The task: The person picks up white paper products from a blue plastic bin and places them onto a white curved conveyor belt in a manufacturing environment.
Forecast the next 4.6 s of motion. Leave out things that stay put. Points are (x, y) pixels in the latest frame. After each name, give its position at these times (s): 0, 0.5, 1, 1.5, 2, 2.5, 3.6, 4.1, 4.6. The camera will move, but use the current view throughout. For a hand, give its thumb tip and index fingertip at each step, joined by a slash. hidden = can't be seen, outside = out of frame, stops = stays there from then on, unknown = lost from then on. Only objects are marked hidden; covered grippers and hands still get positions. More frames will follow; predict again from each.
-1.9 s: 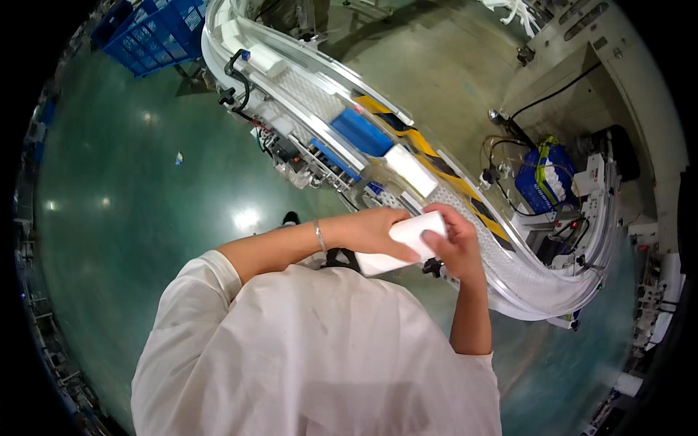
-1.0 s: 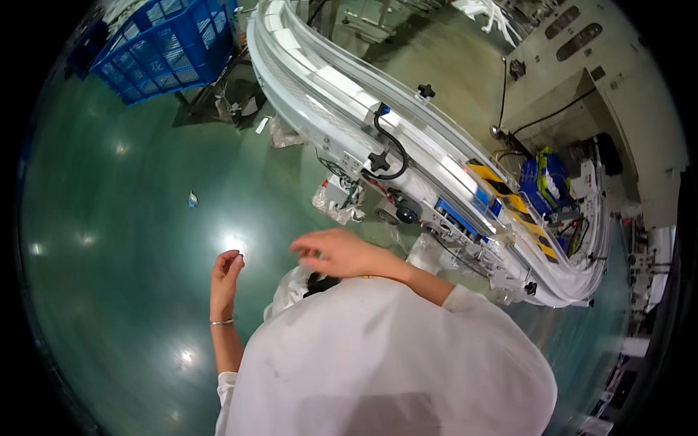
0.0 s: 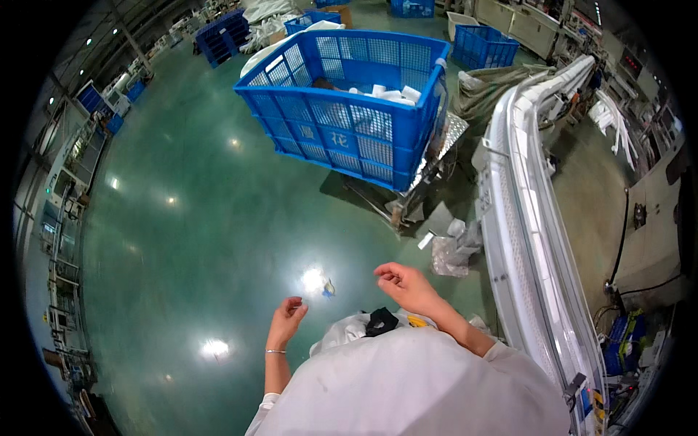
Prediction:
white paper roll: hidden (342, 110) (342, 110) (350, 128) (366, 110) (390, 93) (384, 84) (388, 80) (371, 67)
white paper roll: hidden (346, 120) (346, 120) (346, 120) (346, 120) (351, 136) (362, 74) (364, 70) hidden
white paper roll: hidden (350, 96) (350, 96) (350, 96) (350, 96) (350, 96) (356, 102) (336, 121) hidden
left hand: (306, 307)/(301, 301) (297, 164)/(300, 159) (323, 87)/(324, 88) (350, 127)/(346, 125) (361, 100)/(369, 104) (348, 135)/(340, 132) (358, 104)/(352, 100) (339, 120)/(337, 127) (351, 139)/(350, 143)
right hand: (383, 282)/(378, 274) (406, 125)/(406, 119) (403, 110)/(409, 108) (411, 118)/(416, 120) (360, 90)/(371, 78) (373, 84)/(388, 84) (368, 70)/(376, 80) (372, 65)/(378, 77) (367, 68)/(379, 79)

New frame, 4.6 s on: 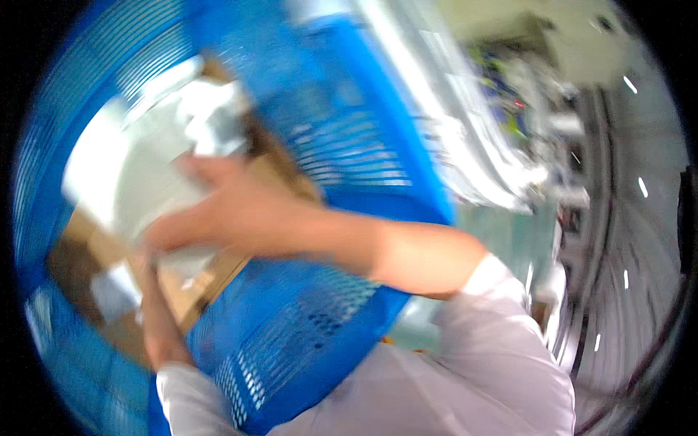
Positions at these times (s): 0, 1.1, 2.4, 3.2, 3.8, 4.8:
white paper roll: (125, 180) (487, 376) (514, 300) (552, 264) (562, 233) (558, 144)
white paper roll: hidden (481, 357) (504, 280) (544, 251) (558, 225) (558, 152)
white paper roll: hidden hidden hidden (567, 241) (571, 214) (556, 177)
white paper roll: hidden (503, 276) (543, 278) (558, 234) (566, 205) (558, 181)
left hand: (155, 223)/(155, 222) (488, 310)/(473, 271) (545, 278)/(535, 272) (557, 235)/(553, 233) (564, 207)/(560, 202) (559, 188)/(556, 183)
right hand: (169, 233)/(185, 183) (487, 374)/(484, 363) (512, 308)/(507, 293) (552, 267)/(546, 259) (561, 236)/(557, 232) (556, 143)/(551, 139)

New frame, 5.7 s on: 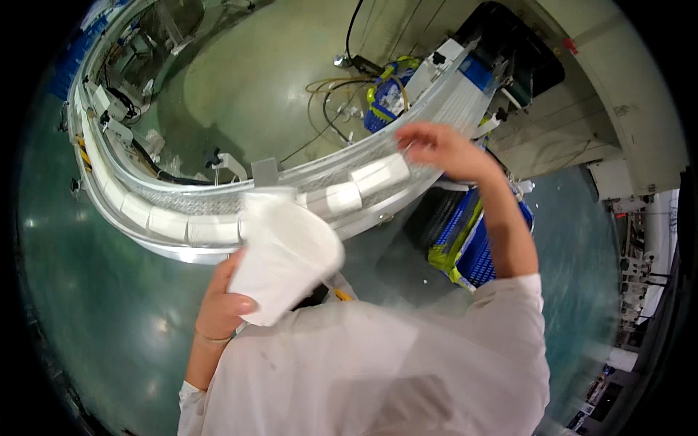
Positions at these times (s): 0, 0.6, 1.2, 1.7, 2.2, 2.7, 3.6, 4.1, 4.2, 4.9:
white paper roll: (267, 204) (326, 292) (477, 120) (456, 116) (428, 145) hidden hidden hidden hidden hidden
white paper roll: (286, 262) (285, 303) (409, 148) (412, 155) (368, 188) hidden hidden hidden hidden hidden
left hand: (248, 304)/(261, 253) (265, 316)/(287, 276) (403, 164)/(382, 143) (400, 158)/(390, 156) (336, 289)/(341, 269) (203, 373)/(202, 361) (143, 352)/(145, 351) (71, 268)/(71, 269) (68, 251)/(69, 252) (71, 228)/(72, 227)
right hand: (410, 167)/(397, 135) (344, 288)/(337, 245) (474, 114)/(488, 92) (450, 104)/(446, 91) (399, 256)/(394, 255) (236, 348)/(231, 342) (141, 255)/(144, 253) (135, 213)/(138, 213) (133, 204)/(135, 204) (96, 159)/(98, 160)

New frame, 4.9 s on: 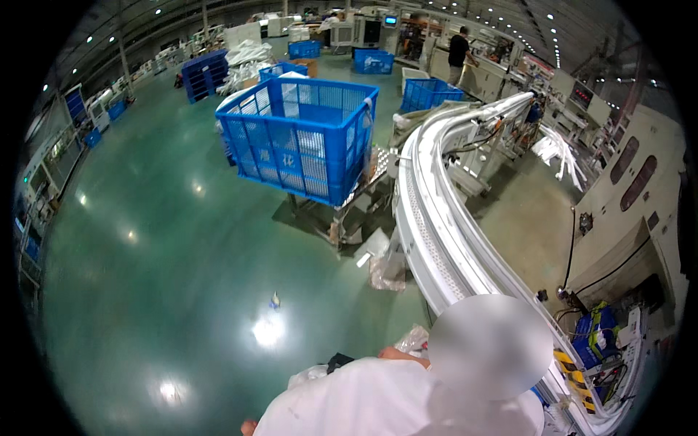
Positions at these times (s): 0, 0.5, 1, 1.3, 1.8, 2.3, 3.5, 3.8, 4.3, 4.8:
white paper roll: hidden hidden (316, 159) (316, 159) (316, 159) (316, 159) (316, 159) (316, 159) (311, 158) (279, 91)
left hand: (249, 414)/(252, 414) (245, 259)/(246, 260) (213, 199)/(214, 199) (229, 131)/(229, 131) (260, 127)/(259, 127) (283, 123)/(289, 122) (253, 122)/(254, 120) (245, 121)/(242, 122) (243, 122)/(242, 123) (275, 95)/(279, 101)
right hand: (376, 360)/(378, 361) (350, 276)/(350, 280) (313, 136)/(313, 133) (314, 119)/(315, 117) (301, 133)/(306, 134) (301, 129)/(305, 129) (342, 150)/(346, 153) (327, 169)/(331, 170) (307, 165)/(315, 173) (290, 98)/(282, 105)

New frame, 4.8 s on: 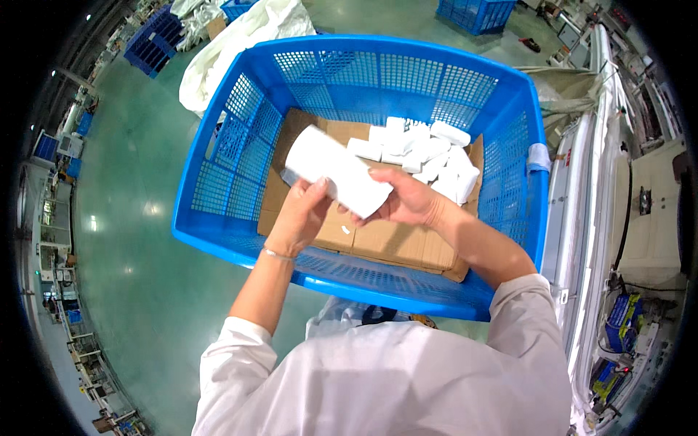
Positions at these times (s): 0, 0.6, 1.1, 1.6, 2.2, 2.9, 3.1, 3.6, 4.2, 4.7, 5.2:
white paper roll: (337, 172) (362, 206) (358, 212) (354, 244) (327, 223) (317, 231) (317, 245) (384, 285) (471, 223) (452, 229) (468, 222)
torn white paper sheet: hidden hidden hidden hidden (438, 212) (436, 237) (383, 230) stops
left hand: (322, 180)/(328, 157) (353, 197)/(376, 169) (355, 184)/(382, 172) (347, 185)/(383, 188) (312, 190)/(355, 186) (296, 188)/(338, 185) (304, 184)/(354, 209) (343, 328)/(401, 250) (430, 202)/(443, 211) (411, 221)/(417, 222) (433, 224)/(426, 221)
right hand: (373, 167)/(344, 176) (390, 218)/(390, 213) (387, 220)/(388, 219) (354, 235)/(359, 209) (455, 210)/(456, 177) (414, 206)/(424, 176) (366, 245)/(343, 172) (389, 320)/(395, 282) (494, 249)/(500, 245) (483, 195)/(491, 197) (480, 188)/(502, 187)

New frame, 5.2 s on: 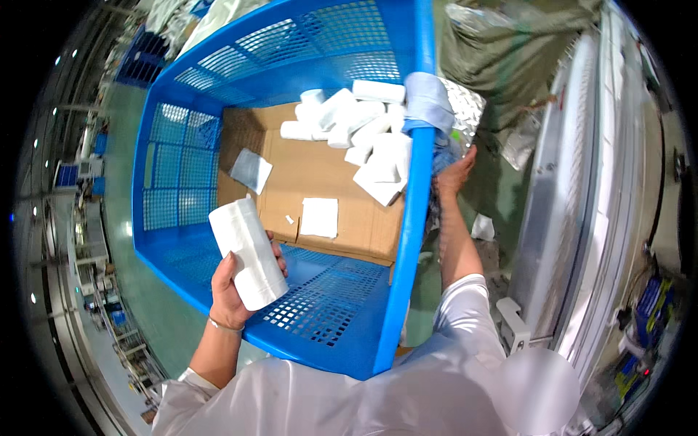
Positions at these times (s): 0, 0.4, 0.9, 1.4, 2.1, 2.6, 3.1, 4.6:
white paper roll: (248, 253) (249, 252) (248, 251) (227, 279) (203, 324) (213, 330) (220, 328) (205, 289)
clear bottle with green cap and orange label: (453, 147) (467, 145) (500, 181) (215, 429) (94, 401) (93, 405) (85, 396) (93, 375)
left hand: (226, 252)/(268, 234) (230, 252)/(272, 233) (216, 234)/(272, 223) (196, 246)/(241, 258) (174, 285)/(198, 315) (181, 284)/(217, 329) (193, 279)/(223, 331) (178, 242)/(195, 270)
right hand: (441, 152)/(474, 146) (446, 141)/(464, 128) (477, 181)/(522, 186) outside/(178, 426) (139, 415)/(111, 374) (139, 419)/(112, 381) (135, 410)/(109, 373) (145, 386)/(109, 344)

